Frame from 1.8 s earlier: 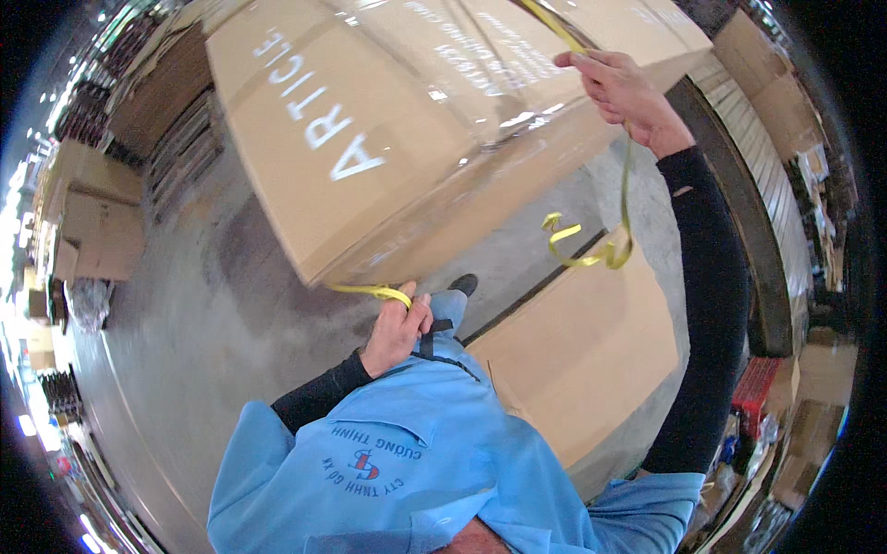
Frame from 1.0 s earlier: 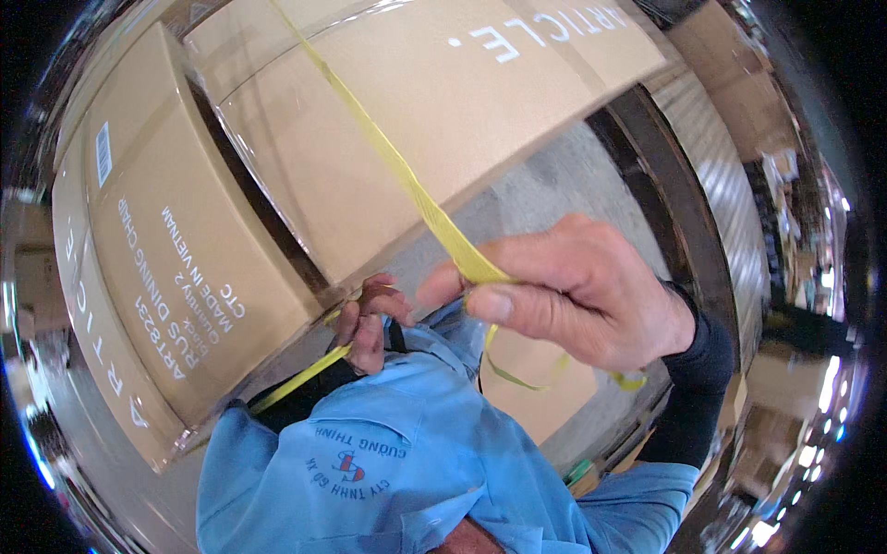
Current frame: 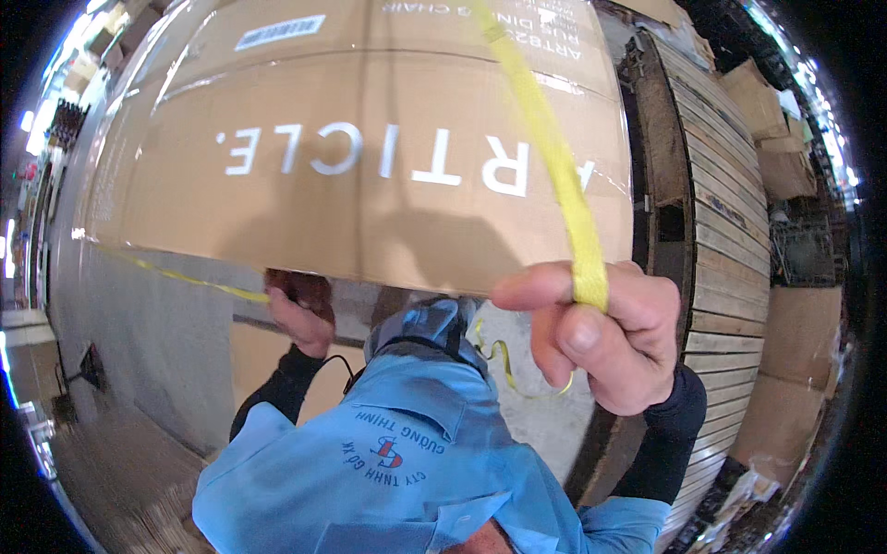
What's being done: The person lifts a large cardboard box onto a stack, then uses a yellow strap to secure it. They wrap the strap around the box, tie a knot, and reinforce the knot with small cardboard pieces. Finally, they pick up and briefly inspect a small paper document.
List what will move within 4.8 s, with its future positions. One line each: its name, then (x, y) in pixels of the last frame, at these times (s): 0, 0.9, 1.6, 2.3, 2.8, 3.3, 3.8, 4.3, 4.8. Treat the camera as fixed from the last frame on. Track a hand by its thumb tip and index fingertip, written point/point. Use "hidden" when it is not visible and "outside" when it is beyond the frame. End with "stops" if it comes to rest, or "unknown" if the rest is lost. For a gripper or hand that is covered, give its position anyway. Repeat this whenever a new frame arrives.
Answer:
yellow strap: (565, 180) (515, 117) (490, 98) outside outside outside (632, 254) (454, 440) (388, 460)
left hand: (275, 269)/(288, 271) (490, 332)/(510, 329) (512, 323)/(472, 315) (488, 394)/(481, 403) (450, 452)/(435, 481) (462, 425)/(450, 442) (497, 455)/(485, 454) (451, 435)/(470, 434) (417, 447)/(441, 444)
right hand: (583, 312)/(499, 295) (495, 139)/(463, 152) (524, 152)/(495, 181) outside outside outside outside (693, 61)/(688, 61) (709, 103)/(698, 101)

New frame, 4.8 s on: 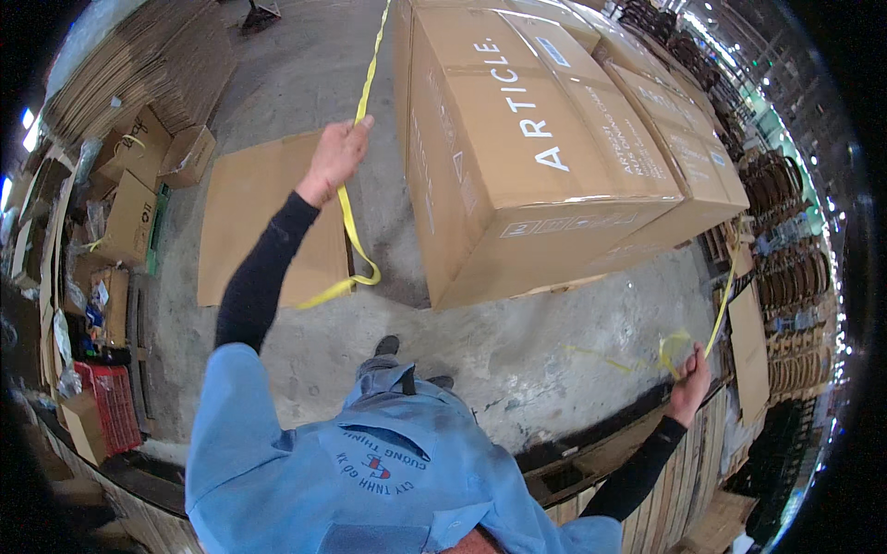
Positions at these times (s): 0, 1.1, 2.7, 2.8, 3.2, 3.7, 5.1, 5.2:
yellow strap: (364, 97) (451, 220) (465, 259) (470, 256) (487, 227) (513, 214) (490, 204) (493, 205)
left hand: (370, 116)/(361, 145) (468, 255)/(465, 276) (489, 311)/(484, 307) (496, 324)/(489, 313) (518, 339)/(515, 343) (514, 344)/(524, 323) (493, 213)/(524, 230) (496, 210)/(518, 228)
right hand: (703, 347)/(696, 341) (527, 224)/(509, 233) (547, 247)/(542, 250) (526, 241)/(536, 246) (476, 239)/(500, 236) (505, 230)/(515, 257) (491, 248)/(500, 251) (486, 248)/(499, 246)

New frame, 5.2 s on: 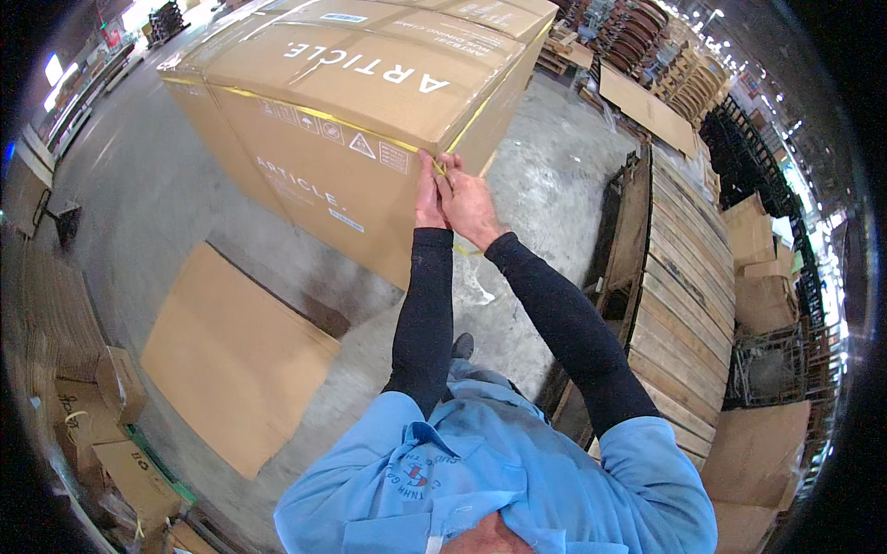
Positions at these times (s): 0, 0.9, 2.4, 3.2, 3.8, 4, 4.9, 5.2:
yellow strap: (413, 150) (430, 81) (429, 29) (366, 34) (365, 25) (374, 27) (405, 27) (404, 25)
left hand: (416, 153)/(442, 152) (430, 82)/(458, 86) (414, 37)/(411, 42) (404, 37)/(402, 35) (394, 33)/(394, 30) (395, 37)/(396, 33) (400, 32)/(394, 33) (400, 30)/(391, 28)
right hand: (439, 180)/(444, 173) (463, 108)/(464, 110) (447, 3)/(443, 3) (398, 27)/(391, 31) (396, 23)/(388, 28) (392, 27)/(387, 32) (410, 23)/(413, 18) (410, 24)/(413, 17)

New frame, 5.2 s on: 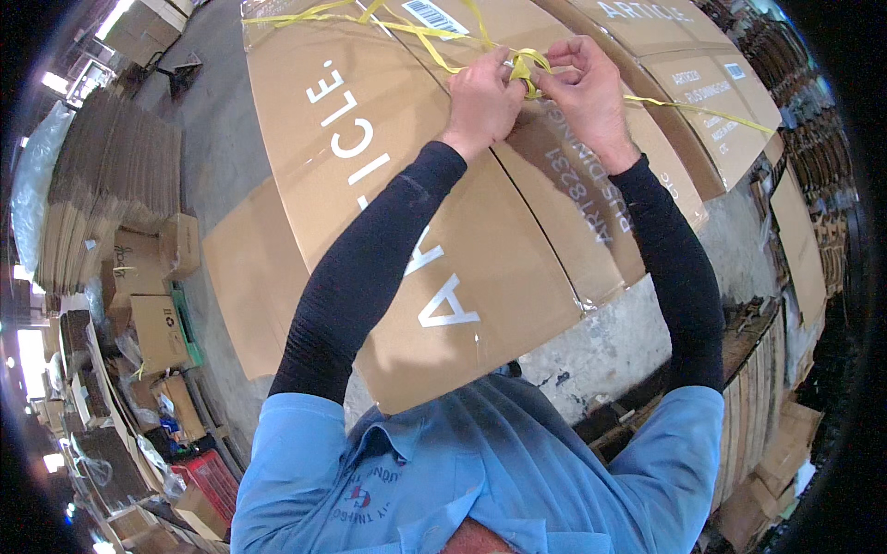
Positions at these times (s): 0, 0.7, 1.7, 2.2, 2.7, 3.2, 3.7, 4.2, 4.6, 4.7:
yellow strap: (525, 68) (535, 60) (554, 57) (544, 137) (562, 166) (568, 198) (531, 269) (514, 276) (510, 325) (517, 331)
left hand: (514, 77)/(501, 64) (528, 68)/(517, 58) (550, 77)/(522, 64) (536, 149)/(530, 120) (499, 156)/(509, 152) (479, 154)/(500, 140) (425, 228)/(428, 207) (424, 380)/(420, 387) (419, 435)/(426, 422) (407, 438)/(413, 428)
right hand: (536, 71)/(551, 55) (551, 70)/(548, 61) (565, 82)/(577, 84) (579, 145)/(569, 169) (605, 190)/(600, 212) (587, 227)/(576, 264) (523, 307)/(535, 337) (531, 257)/(534, 277) (508, 342)/(510, 365) (502, 354)/(507, 375)

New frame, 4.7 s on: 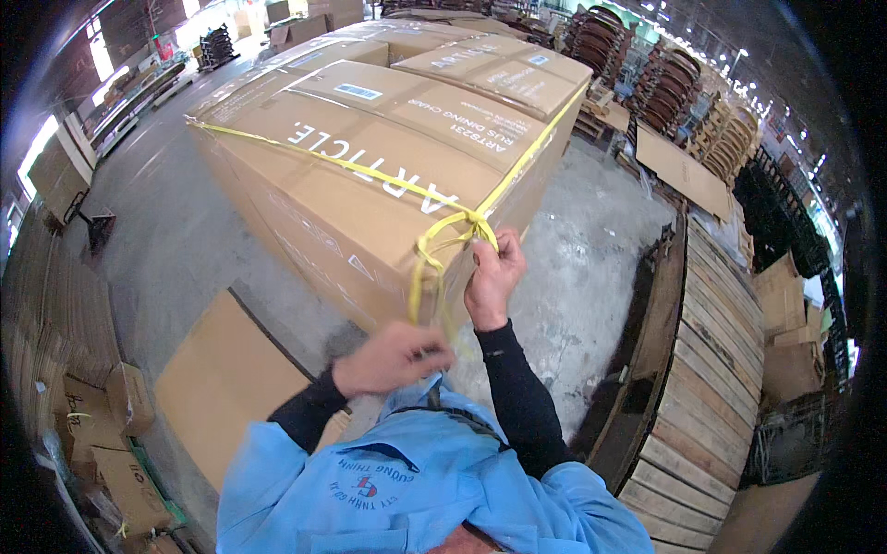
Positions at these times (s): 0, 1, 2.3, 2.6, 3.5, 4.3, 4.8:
yellow strap: (475, 219) (461, 229) (498, 130) (491, 166) (479, 233) (450, 257) (437, 265)
left hand: (445, 365)/(444, 360) (430, 245)/(413, 225) (468, 181)/(432, 159) (541, 279)/(542, 287) (432, 221)/(435, 211) (412, 300)/(401, 275) (409, 299)/(388, 289)
right hand: (476, 246)/(489, 260) (471, 264)/(477, 272) (505, 149)/(511, 157) (495, 192)/(508, 199) (480, 264)/(489, 276) (457, 293)/(468, 303) (448, 306)/(458, 318)

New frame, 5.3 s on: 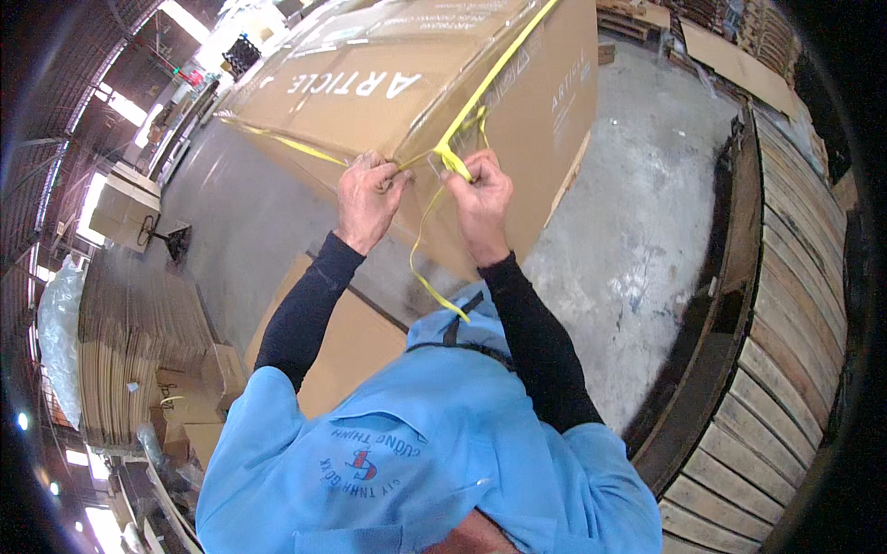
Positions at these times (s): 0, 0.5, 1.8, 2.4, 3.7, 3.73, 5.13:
yellow strap: (443, 151) (446, 174) (469, 136) stops
large cardboard box: (395, 118) (395, 118) (412, 119) (381, 143) (403, 125) (399, 127) (406, 126)
left hand: (406, 180)/(398, 181) (405, 210)/(401, 208) (289, 150)/(286, 152) (271, 166)/(252, 182) (285, 156)/(269, 172) (285, 155)/(270, 172) (392, 138)/(389, 138)
right hand: (449, 182)/(462, 192) (450, 196)/(459, 202) outside (502, 14)/(498, 13) (502, 2)/(495, 1) (502, 2)/(495, 2) (496, 2)/outside

